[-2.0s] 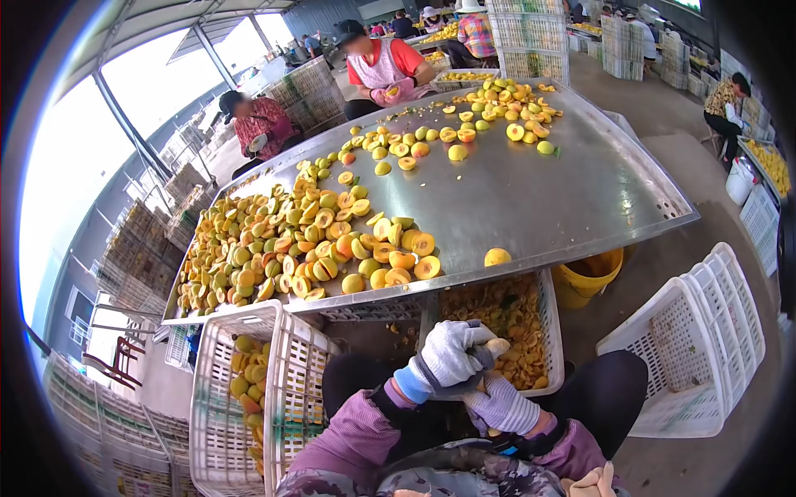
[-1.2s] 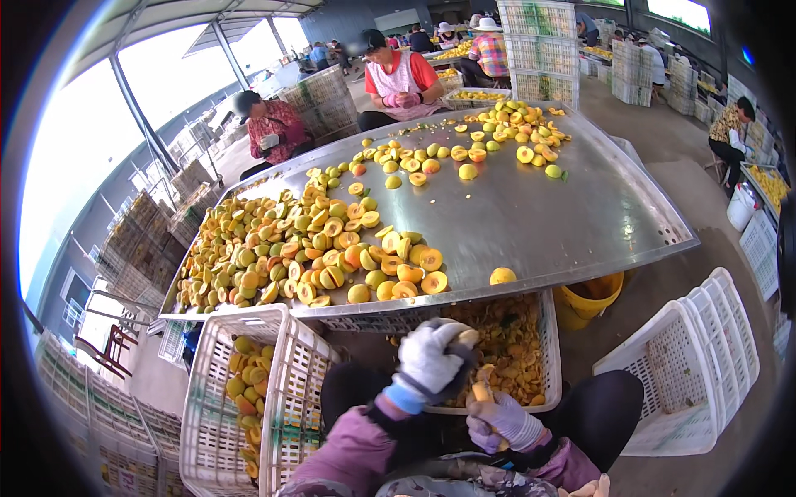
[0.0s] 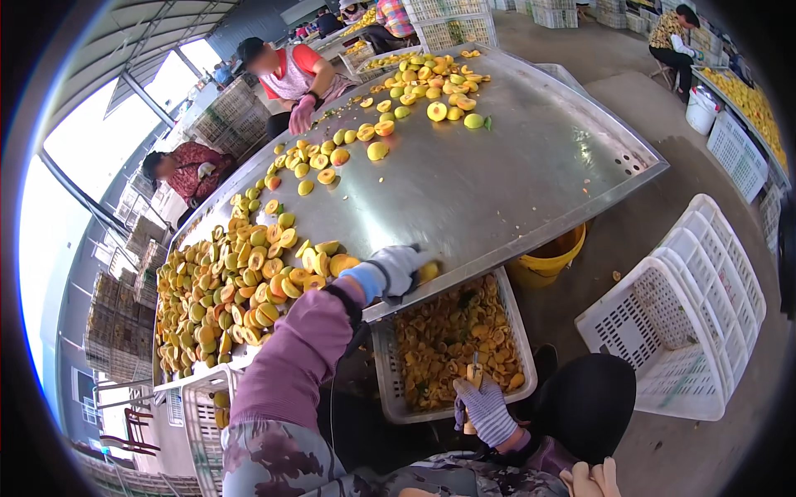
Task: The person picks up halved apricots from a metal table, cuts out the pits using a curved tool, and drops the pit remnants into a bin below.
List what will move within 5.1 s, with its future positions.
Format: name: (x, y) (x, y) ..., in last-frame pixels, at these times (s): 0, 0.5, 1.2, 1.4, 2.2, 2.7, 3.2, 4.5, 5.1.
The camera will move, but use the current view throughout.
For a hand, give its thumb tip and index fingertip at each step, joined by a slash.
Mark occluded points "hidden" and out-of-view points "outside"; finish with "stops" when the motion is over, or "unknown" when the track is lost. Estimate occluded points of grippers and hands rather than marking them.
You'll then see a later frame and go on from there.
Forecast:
curved pitting tool with wooden handle: (474, 375) (428, 382) (423, 389) (424, 393) (430, 424) (419, 430) (466, 380) (426, 389) (420, 399)
apricot half: (427, 270) (390, 351) (409, 384) (412, 385) (427, 398) (392, 381) hidden hidden hidden
apricot half: (332, 311) (332, 311) (332, 311) (332, 311) (332, 311) (332, 311) (332, 311) (408, 382) (408, 391)
left hand: (414, 278)/(439, 259) (356, 338)/(400, 331) (374, 369)/(422, 363) (383, 368)/(424, 364) (422, 386)/(446, 394) (355, 351)/(401, 355) (189, 375)/(170, 358) (400, 386)/(398, 359) (377, 382)/(412, 375)
right hand: (456, 382)/(459, 389) (420, 396)/(436, 375) (425, 410)/(433, 387) (423, 415)/(431, 391) (417, 442)/(423, 443) (412, 458)/(415, 448) (454, 378)/(454, 386) (428, 406)/(438, 387) (419, 416)/(425, 398)

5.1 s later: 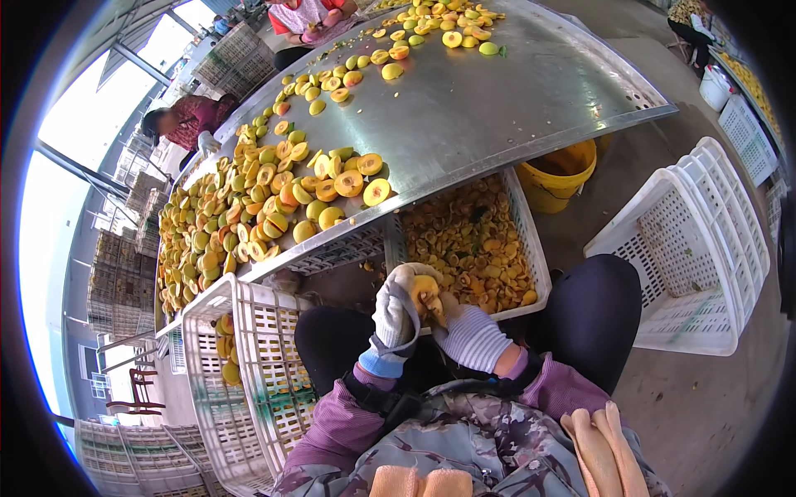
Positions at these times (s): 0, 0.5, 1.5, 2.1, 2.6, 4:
curved pitting tool with wooden handle: (434, 306) (441, 333) (461, 306) (470, 288) (438, 294) (443, 302)
apricot half: (423, 292) (438, 303) hidden hidden hidden hidden
apricot half: (377, 191) (377, 191) (377, 191) (376, 187) (417, 280) (406, 295)
left hand: (392, 274)/(428, 273) (442, 300)/(441, 299) (196, 304)/(177, 291) (375, 191)/(374, 182) (391, 267)/(424, 257) (379, 273)/(405, 263)
right hand: (433, 324)/(439, 306) (421, 351)/(429, 355) (449, 301)/(450, 313) (452, 302)/(461, 305) (441, 314)/(453, 294) (440, 314)/(451, 297)

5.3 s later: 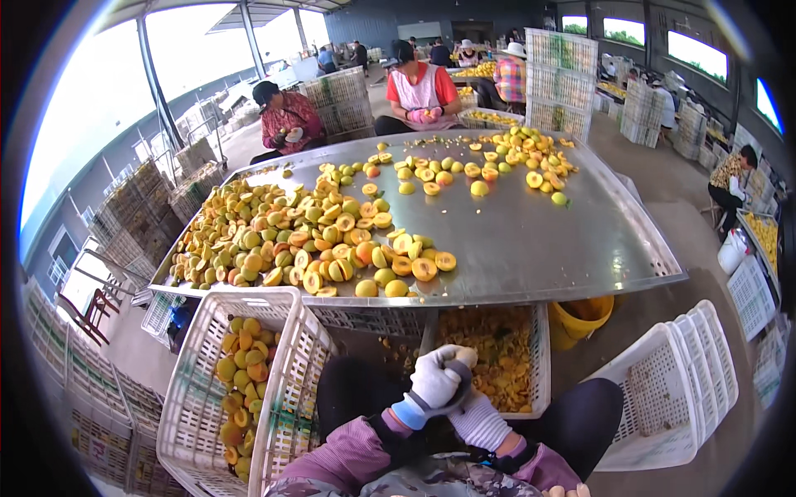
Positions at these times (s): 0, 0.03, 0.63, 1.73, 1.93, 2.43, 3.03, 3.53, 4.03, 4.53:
curved pitting tool with wooden handle: hidden hidden (467, 395) (486, 385) (483, 383) (469, 379) (468, 378) (487, 368) (465, 376) (458, 388)
apricot half: (424, 268) (424, 268) (424, 268) (426, 277) (422, 280) (451, 350) (463, 363) (460, 373) (459, 361) (464, 362)
left hand: (467, 360)/(470, 357) (472, 363)/(472, 359) (468, 342)/(487, 356) (421, 282)/(410, 270) (422, 286)/(412, 270) (427, 324)/(456, 332) (444, 344)/(467, 345) (447, 353)/(461, 353) (449, 352)/(451, 343) (450, 345)/(463, 344)
right hand: (444, 406)/(447, 393) (442, 407)/(445, 394) (454, 412)/(455, 416) (476, 385)/(474, 393) (468, 388)/(468, 397) (460, 388)/(478, 376) (463, 393)/(478, 377) (479, 378)/(486, 357) (462, 393)/(476, 378) (447, 393)/(454, 380)

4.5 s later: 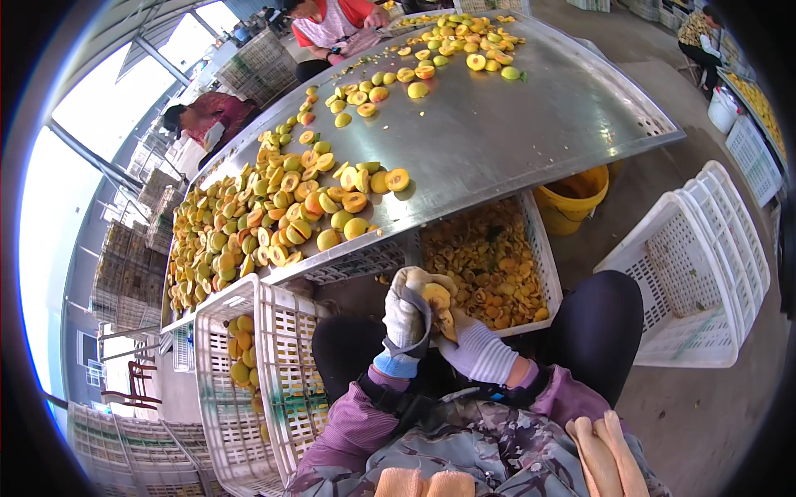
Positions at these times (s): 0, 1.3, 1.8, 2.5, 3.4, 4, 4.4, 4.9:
curved pitting tool with wooden handle: (446, 323) (461, 322) (496, 311) (494, 322) (459, 298) (447, 309) (439, 310) (439, 303)
apricot half: (435, 298) (445, 283) hidden hidden hidden hidden hidden hidden
apricot half: (354, 201) (354, 201) (354, 201) (360, 207) (424, 280) (432, 299) (425, 296) (426, 293)
left hand: (414, 283)/(435, 273) (423, 255)/(452, 264) (221, 322)/(203, 323) (358, 207)/(347, 202) (421, 278)/(425, 257) (407, 281)/(439, 279) (394, 276)/(433, 277) (392, 277)/(429, 275)
right hand: (435, 333)/(439, 315) (448, 344)/(452, 342) (503, 332)/(508, 316) (494, 338)/(507, 320) (461, 314)/(467, 293) (458, 316)/(463, 305) (443, 332)/(450, 311) (445, 316)/(453, 305)

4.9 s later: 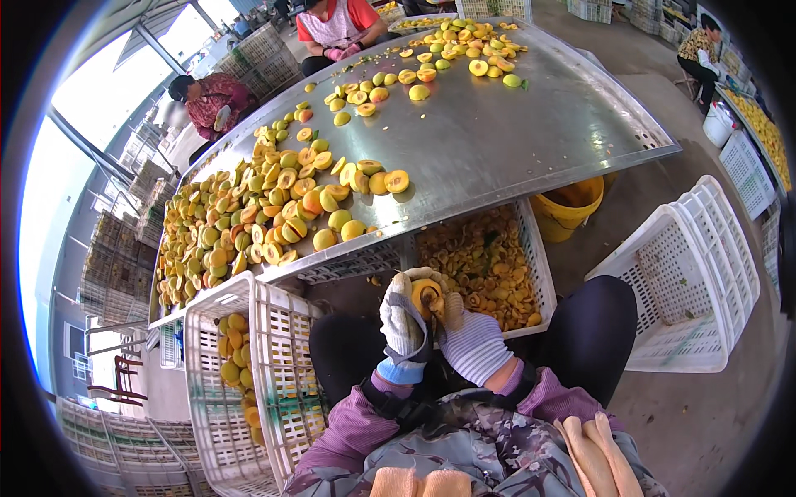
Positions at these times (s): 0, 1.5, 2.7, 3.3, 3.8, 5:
curved pitting tool with wooden handle: (437, 304) (428, 328) (454, 325) (442, 339) (469, 307) (470, 296)
apricot half: (425, 294) (429, 302) (456, 292) (455, 310) (293, 283) hidden
apricot half: (352, 230) (352, 230) (352, 230) (352, 230) (352, 230) (369, 225)
left hand: (392, 278)/(429, 276) (413, 280)/(432, 295) (464, 273)/(469, 288) (442, 286)/(463, 299) (275, 286)/(277, 269) (347, 222)/(372, 218)
right hand: (442, 318)/(450, 307) (418, 344)/(418, 323) (441, 336)/(439, 329) (432, 364)/(434, 366) (454, 319)/(460, 327) (460, 312)/(469, 296)

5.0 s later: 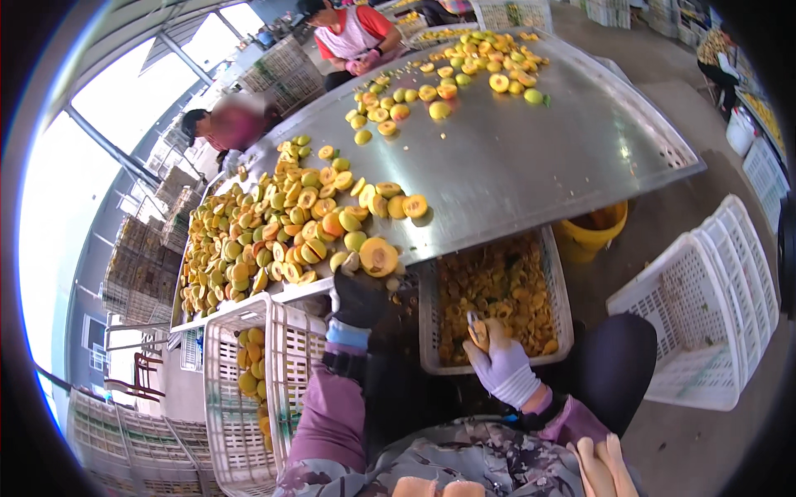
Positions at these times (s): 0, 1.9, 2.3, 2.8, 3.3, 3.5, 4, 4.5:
curved pitting tool with wooden handle: (478, 331) (485, 344) (487, 335) (456, 341) (447, 347) (445, 350) (451, 365) (457, 370)
apricot half: (340, 261) (340, 261) (365, 281) (407, 313) (442, 337) (443, 337) (453, 345) (471, 324)
left hand: (355, 254)/(381, 248) (227, 332)/(211, 322) (330, 264)/(313, 261) (380, 294)/(414, 284) (422, 315)/(452, 310) (422, 318)/(452, 315) (451, 306)/(462, 328) (476, 324)/(471, 336)
right hand: (466, 346)/(477, 330) (473, 345)/(474, 352) (476, 338)/(477, 346) (453, 352)/(466, 337) (453, 368)/(460, 351) (446, 370)/(456, 347) (435, 384)/(435, 376) (441, 386)/(438, 367)

